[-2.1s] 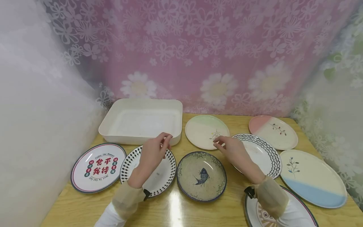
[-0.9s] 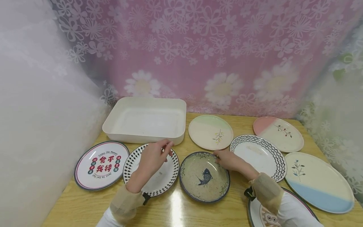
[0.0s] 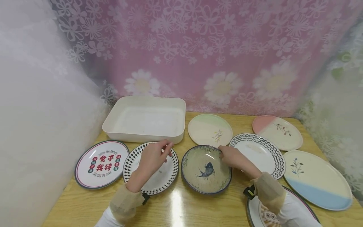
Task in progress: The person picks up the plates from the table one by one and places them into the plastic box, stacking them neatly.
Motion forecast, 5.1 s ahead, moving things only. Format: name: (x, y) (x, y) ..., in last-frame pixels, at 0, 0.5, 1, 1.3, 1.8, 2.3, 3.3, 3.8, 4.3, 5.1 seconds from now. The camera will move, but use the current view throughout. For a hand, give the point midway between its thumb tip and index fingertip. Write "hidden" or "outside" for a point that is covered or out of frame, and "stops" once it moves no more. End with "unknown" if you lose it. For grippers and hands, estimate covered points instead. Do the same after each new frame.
beige plate with blue fish: (206, 170) (204, 154) (198, 158) (195, 158) (186, 151) (168, 130) (134, 115) stops
left hand: (177, 145) (186, 148) (181, 152) (178, 153) (171, 148) (155, 133) (130, 121) (128, 121) stops
right hand: (223, 154) (224, 145) (217, 147) (214, 147) (209, 140) (207, 143) (206, 146) (203, 148) (203, 150) (206, 150)

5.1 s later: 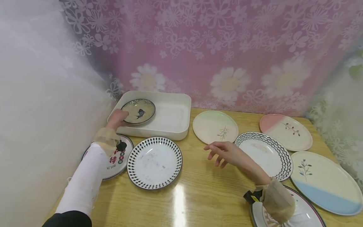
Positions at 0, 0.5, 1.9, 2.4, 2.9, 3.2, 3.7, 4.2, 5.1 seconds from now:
white plate with wavy black rim pattern: (264, 156) (264, 156) hidden hidden hidden (236, 140) (210, 146) (200, 134) (170, 111)
left hand: (130, 116) (132, 105) (183, 136) (184, 138) (191, 140) (201, 137) (189, 138) (179, 133) (158, 118)
right hand: (210, 148) (228, 135) unknown

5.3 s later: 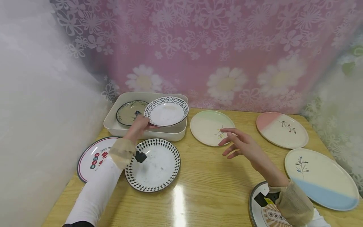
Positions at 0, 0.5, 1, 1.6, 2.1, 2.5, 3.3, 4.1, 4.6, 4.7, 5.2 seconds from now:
white plate with wavy black rim pattern: (166, 112) (164, 114) (165, 113) (164, 113) (150, 107) (137, 107) (134, 112) stops
left hand: (155, 119) (153, 120) (152, 119) (151, 120) (140, 115) (126, 116) (123, 118) (116, 113) (113, 112) (113, 112) unknown

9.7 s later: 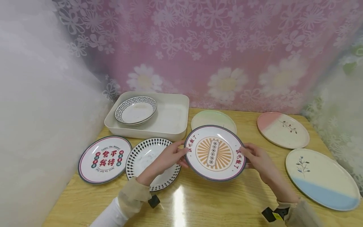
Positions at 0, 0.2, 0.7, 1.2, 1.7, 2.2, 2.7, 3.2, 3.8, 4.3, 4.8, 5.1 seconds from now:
plate with orange sunburst: (214, 153) (213, 151) (203, 138) (167, 114) (143, 107) (135, 107) (135, 109) stops
left hand: (193, 146) (192, 145) (181, 137) (152, 122) (131, 117) (126, 114) (126, 116) (125, 116) (124, 117) (126, 120) stops
right hand: (242, 147) (241, 143) (235, 136) (233, 138) (231, 141) (231, 145) (231, 146) (230, 147) stops

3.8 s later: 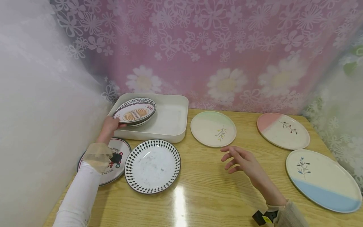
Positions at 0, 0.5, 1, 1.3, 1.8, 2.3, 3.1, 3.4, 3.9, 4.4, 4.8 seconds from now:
left hand: (123, 119) (125, 122) (124, 123) (124, 123) (125, 120) (133, 112) (168, 118) (181, 130) (189, 141) (193, 146) (193, 147)
right hand: (229, 149) (230, 150) (229, 151) (229, 151) (232, 150) (234, 149) (247, 133) (245, 130) (239, 130) stops

